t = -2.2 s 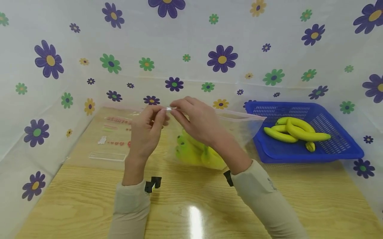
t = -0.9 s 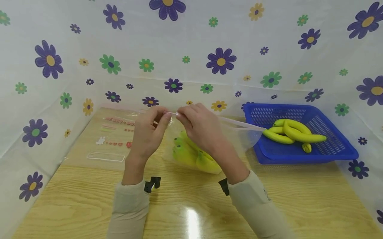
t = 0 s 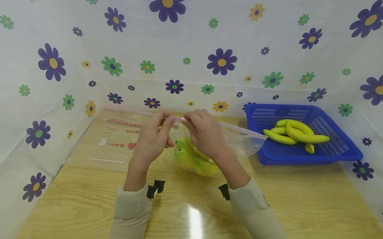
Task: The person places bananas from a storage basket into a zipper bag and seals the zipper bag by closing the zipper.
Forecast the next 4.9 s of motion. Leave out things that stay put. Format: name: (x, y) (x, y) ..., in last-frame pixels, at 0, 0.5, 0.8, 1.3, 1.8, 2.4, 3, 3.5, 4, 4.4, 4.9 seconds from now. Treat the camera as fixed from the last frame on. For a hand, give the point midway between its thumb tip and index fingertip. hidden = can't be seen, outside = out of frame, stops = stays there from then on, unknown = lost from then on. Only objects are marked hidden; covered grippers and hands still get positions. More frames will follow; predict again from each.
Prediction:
clear zipper bag filled with bananas: (206, 147) (207, 146) (207, 146) (207, 145) (207, 144) (206, 145) (206, 144) (206, 145) (208, 144) (208, 135) (205, 127)
left hand: (170, 119) (168, 115) (169, 116) (168, 115) (166, 115) (165, 115) (164, 115) (168, 115) (175, 117) (178, 118) (173, 117)
right hand: (178, 120) (185, 118) (187, 117) (190, 117) (193, 117) (195, 117) (199, 118) (204, 121) (210, 121) (209, 104) (204, 104)

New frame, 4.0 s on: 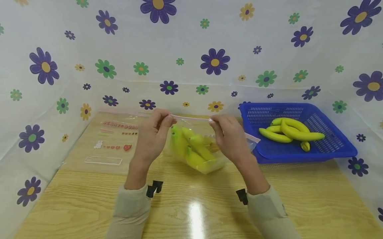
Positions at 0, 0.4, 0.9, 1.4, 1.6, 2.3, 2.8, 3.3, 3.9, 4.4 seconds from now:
clear zipper bag filled with bananas: (201, 144) (202, 135) (198, 127) (198, 132) (197, 134) stops
left hand: (168, 118) (171, 119) (167, 118) (164, 115) (167, 117) (173, 123) (168, 122) (163, 121) stops
right hand: (203, 121) (202, 104) (198, 104) (200, 116) (201, 122) (206, 128) (208, 128) (212, 126) stops

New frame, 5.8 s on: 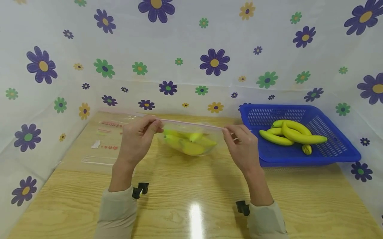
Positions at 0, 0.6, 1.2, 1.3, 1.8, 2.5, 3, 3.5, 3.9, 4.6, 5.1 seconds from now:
clear zipper bag filled with bananas: (193, 138) (193, 139) (194, 139) (194, 139) (195, 139) (195, 139) (195, 140) (198, 139) (202, 136) (200, 139) (208, 153)
left hand: (157, 123) (157, 123) (156, 123) (156, 123) (155, 123) (156, 123) (155, 123) (166, 129) (200, 144) (178, 156) (172, 143)
right hand: (216, 129) (219, 129) (225, 128) (226, 128) (231, 127) (235, 127) (232, 129) (201, 143) (184, 150) (211, 134) (222, 137)

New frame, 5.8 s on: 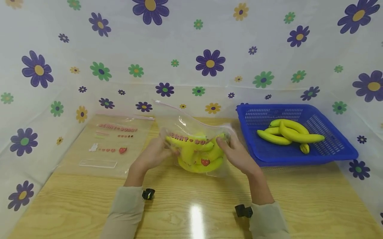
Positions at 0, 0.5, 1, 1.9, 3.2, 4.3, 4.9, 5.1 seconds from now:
clear zipper bag filled with bananas: (197, 146) (195, 141) (197, 137) (196, 137) (200, 134) stops
left hand: (173, 143) (174, 139) (174, 133) (179, 137) (184, 135) (182, 138) (165, 135) (146, 135)
right hand: (210, 133) (202, 145) (206, 140) (210, 136) (209, 137) (208, 140) unknown

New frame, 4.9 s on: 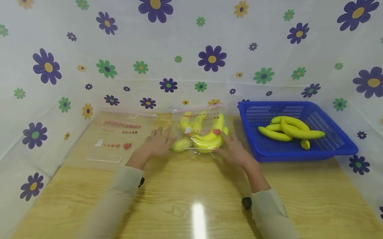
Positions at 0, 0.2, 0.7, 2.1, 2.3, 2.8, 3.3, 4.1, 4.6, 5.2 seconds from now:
empty clear zipper bag: (111, 141) (111, 141) hidden (122, 147) (122, 147) (122, 143) (126, 140) (127, 138) (125, 138) (123, 139)
left hand: (167, 131) (149, 132) unknown

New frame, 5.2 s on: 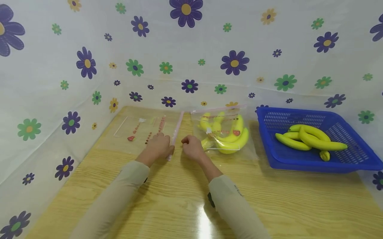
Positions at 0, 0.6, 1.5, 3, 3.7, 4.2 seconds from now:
empty clear zipper bag: (145, 131) (148, 132) (145, 130) (155, 122) (157, 125) (160, 122)
left hand: (166, 143) (164, 148) (153, 139) (142, 111) unknown
right hand: (178, 141) (172, 140) (171, 137) (184, 129) (181, 130) (184, 129)

